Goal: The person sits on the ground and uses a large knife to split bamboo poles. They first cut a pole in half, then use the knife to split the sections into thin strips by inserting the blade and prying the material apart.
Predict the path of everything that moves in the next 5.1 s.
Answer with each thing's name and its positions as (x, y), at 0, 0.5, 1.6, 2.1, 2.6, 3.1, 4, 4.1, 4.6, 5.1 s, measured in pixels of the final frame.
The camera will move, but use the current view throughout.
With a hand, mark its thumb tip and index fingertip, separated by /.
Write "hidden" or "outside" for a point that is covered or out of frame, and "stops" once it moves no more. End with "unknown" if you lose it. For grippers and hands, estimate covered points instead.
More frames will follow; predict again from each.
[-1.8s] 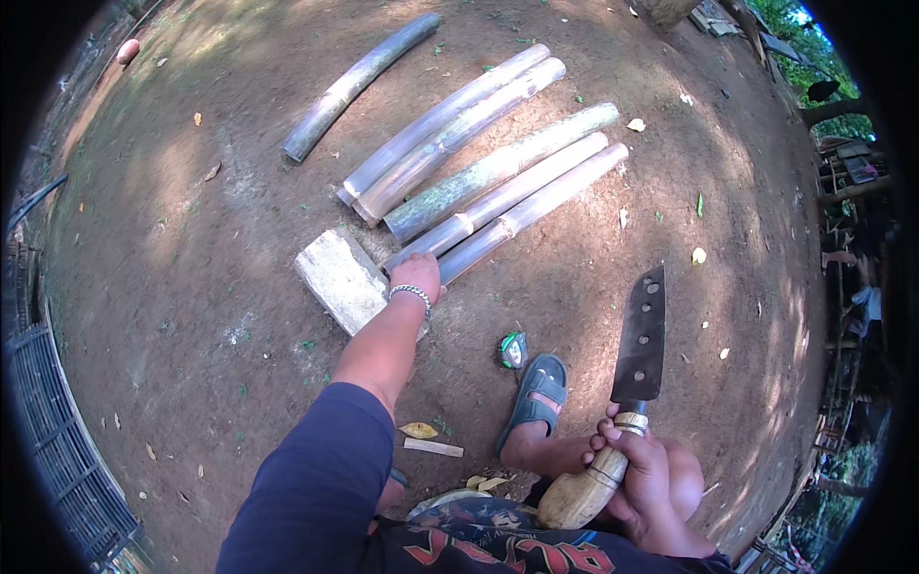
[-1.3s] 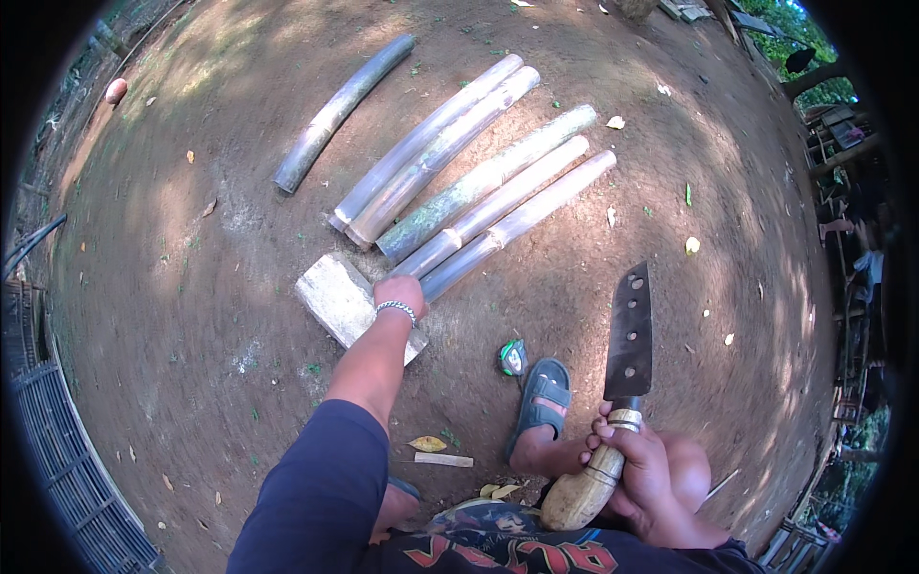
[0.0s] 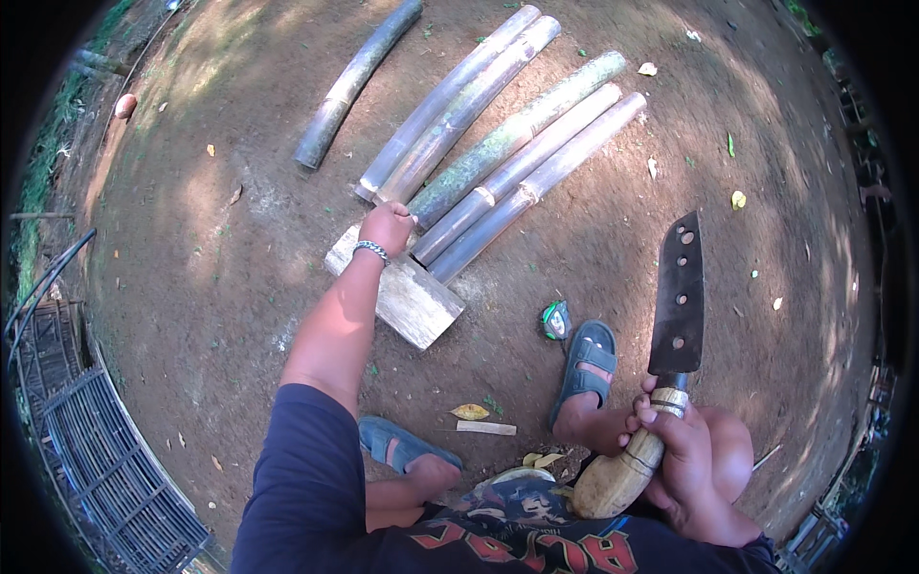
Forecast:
large knife with wooden handle: (672, 373) (666, 363) (667, 346) (668, 343) (669, 341) (667, 342) (665, 366) (664, 366) (668, 378) (661, 376)
short mottled bamboo pole: (349, 80) (349, 80) (349, 80) (349, 80) (349, 80) (349, 80) (370, 85) (380, 81) (398, 93) (346, 92)
thick brownish bamboo pole: (459, 110) (463, 106) (469, 97) (468, 103) (470, 101) (494, 108) (483, 118) stops
left hand: (415, 220)/(406, 219) (408, 205)/(390, 187) (409, 199)/(387, 184) (410, 198)/(387, 180) (430, 185)/(394, 174) (436, 182)/(402, 164) (348, 157)/(320, 146) (358, 159)/(331, 144) (367, 175)/(346, 150) (335, 174)/(311, 163)
right hand: (645, 408)/(649, 381) (638, 400)/(644, 375) (642, 376)/(646, 360) (646, 374)/(651, 356) (646, 373)/(650, 356) (642, 372)/(648, 356) (643, 398)/(644, 388) (639, 399)/(641, 387) (641, 416)/(648, 396) (632, 416)/(642, 395)

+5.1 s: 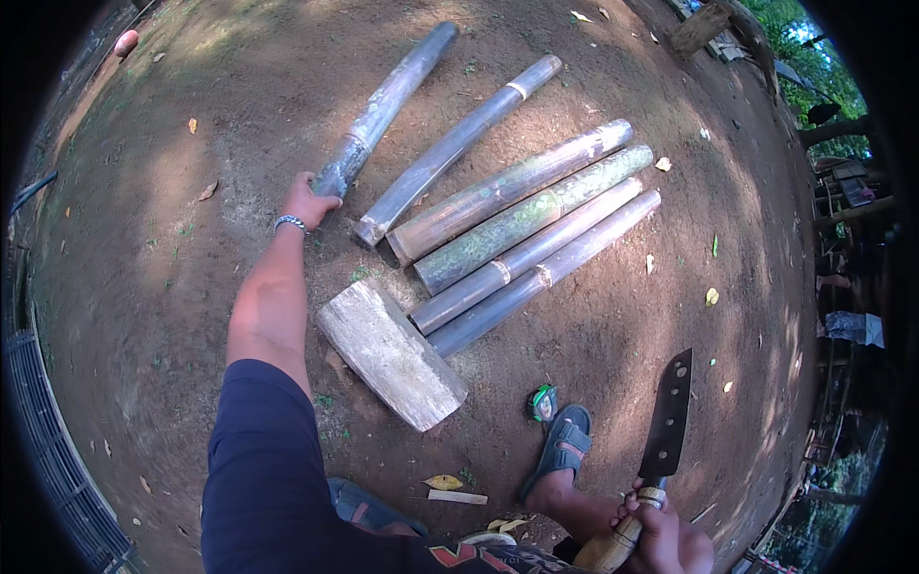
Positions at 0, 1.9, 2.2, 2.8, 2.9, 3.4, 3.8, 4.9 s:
short mottled bamboo pole: (381, 110) (274, 136) stops
thin gray bamboo pole: (531, 251) (542, 245) (541, 245) (533, 251) (533, 253) (541, 250) (543, 250) (340, 115)
left hand: (337, 201)/(311, 178) (419, 311)/(418, 292) (425, 321)/(420, 291) (428, 312)/(439, 286) (427, 314)/(436, 289) (436, 313)/(437, 292) (440, 320)/(446, 282) (326, 224)/(305, 209)
right hand: (632, 504)/(638, 485) (621, 531)/(633, 506) (621, 530)/(633, 505) (622, 531)/(633, 503) (621, 532)/(631, 505) (615, 532)/(628, 505) (618, 528)/(631, 503) (628, 511)/(626, 491)

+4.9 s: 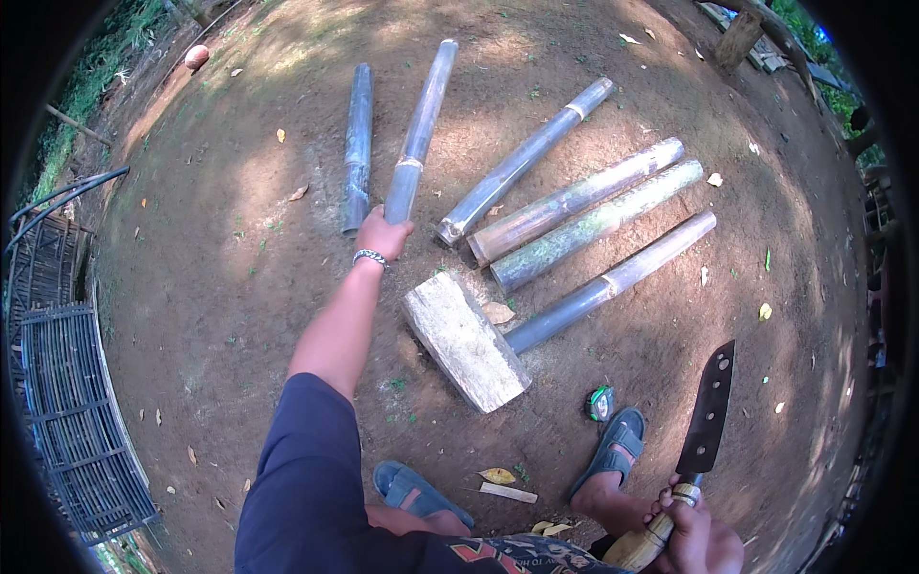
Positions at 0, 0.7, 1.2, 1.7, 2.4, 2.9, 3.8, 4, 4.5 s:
large knife with wooden handle: (695, 466) (693, 462) (693, 451) (723, 484) outside outside (721, 508) (687, 518) (618, 555)
thin gray bamboo pole: (421, 132) (391, 159) stops
long dark bamboo pole with middle node: (615, 281) (615, 281) (629, 282) (617, 378) hidden outside outside outside outside
left hand: (409, 226)/(389, 213) (536, 261)/(531, 240) (574, 341)/(572, 311) (482, 512)/(497, 405) unknown
right hand: (671, 500)/(671, 481) (660, 500)/(672, 478) (661, 496)/(671, 473) (675, 534)/(687, 494) outside outside/(637, 573) (677, 539)/(689, 510) (648, 550)/(658, 524) outside/(594, 561)

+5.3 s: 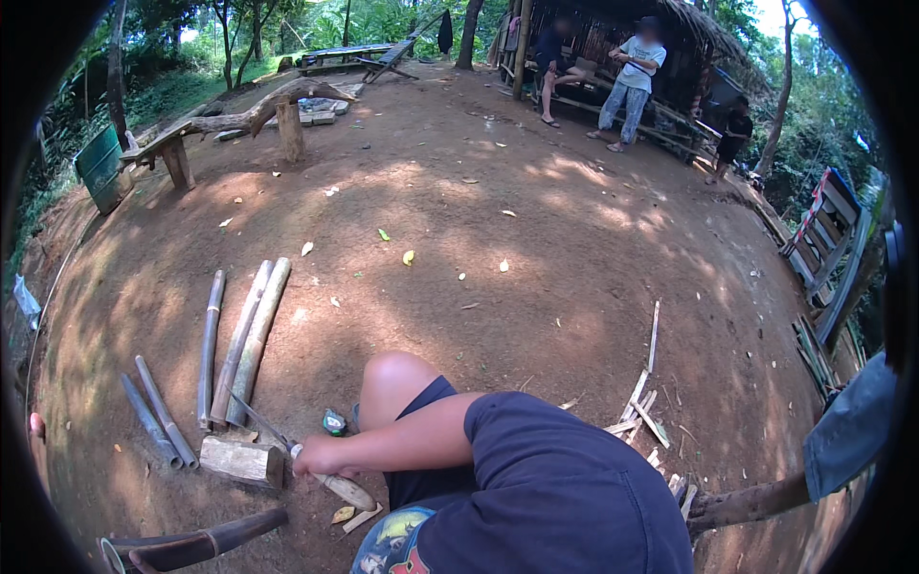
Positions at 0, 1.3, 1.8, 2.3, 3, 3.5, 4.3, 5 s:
large knife with wooden handle: (292, 448) (320, 479) (305, 489) (285, 497) (301, 522) (303, 490) (230, 561) (223, 525)
long dark bamboo pole with middle node: (201, 545) hidden hidden (185, 551) (171, 565) outside (179, 571) (183, 565)
right hand: (295, 474)/(300, 471) (317, 499)/(321, 496) (302, 507)/(306, 506) (281, 516)/(287, 517) (311, 539)/(318, 539) (308, 508)/(311, 507) (268, 568)/(247, 548) (269, 537)/(252, 520)

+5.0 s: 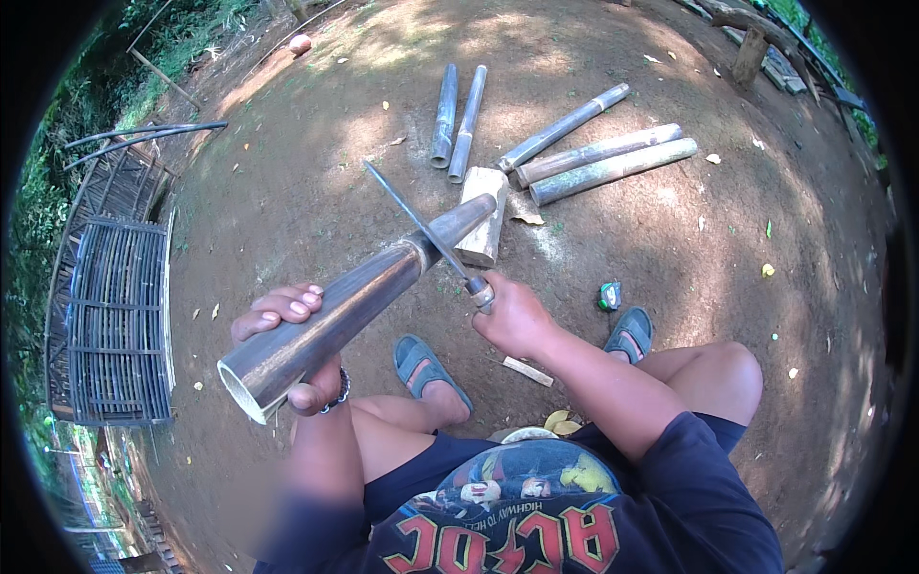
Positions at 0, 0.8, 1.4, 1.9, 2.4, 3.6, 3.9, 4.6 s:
large knife with wooden handle: (454, 261) (455, 269) (446, 282) (448, 288) (442, 290) (448, 273) (454, 265) (486, 254)
left hand: (308, 421)/(270, 321) (334, 465)/(290, 330) (336, 466)/(299, 328) (340, 467)/(312, 334) (347, 466)/(322, 339) (310, 356)/(263, 313) (315, 359)/(265, 313) (296, 340)/(248, 298)
right hand: (482, 320)/(485, 288) (495, 328)/(491, 295) (502, 326)/(495, 294) (502, 329)/(496, 296) (499, 332)/(489, 295) (491, 327)/(492, 298) (491, 322)/(493, 290) (505, 305)/(511, 281)

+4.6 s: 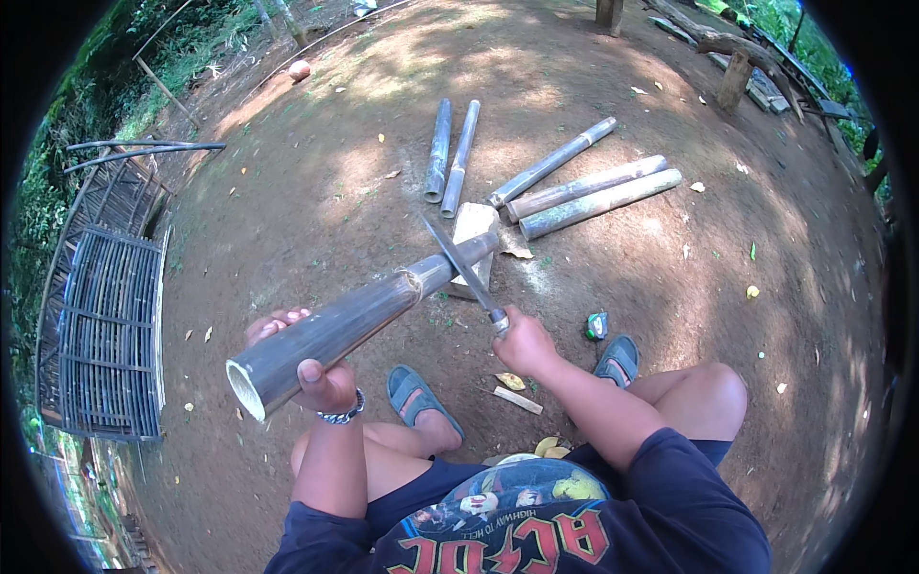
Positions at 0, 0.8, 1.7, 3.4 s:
large knife with wooden handle: (480, 290) (430, 327) (432, 314) (547, 292)
long dark bamboo pole with middle node: (388, 298) (377, 301) (380, 298) (307, 275)
left hand: (309, 365)/(260, 324) (319, 378)/(267, 334) (339, 412)/(291, 339) (240, 263)/(213, 251)
right hand: (497, 338)/(503, 315) (479, 370)/(478, 339) (470, 368)/(466, 332) (539, 334)/(539, 313)

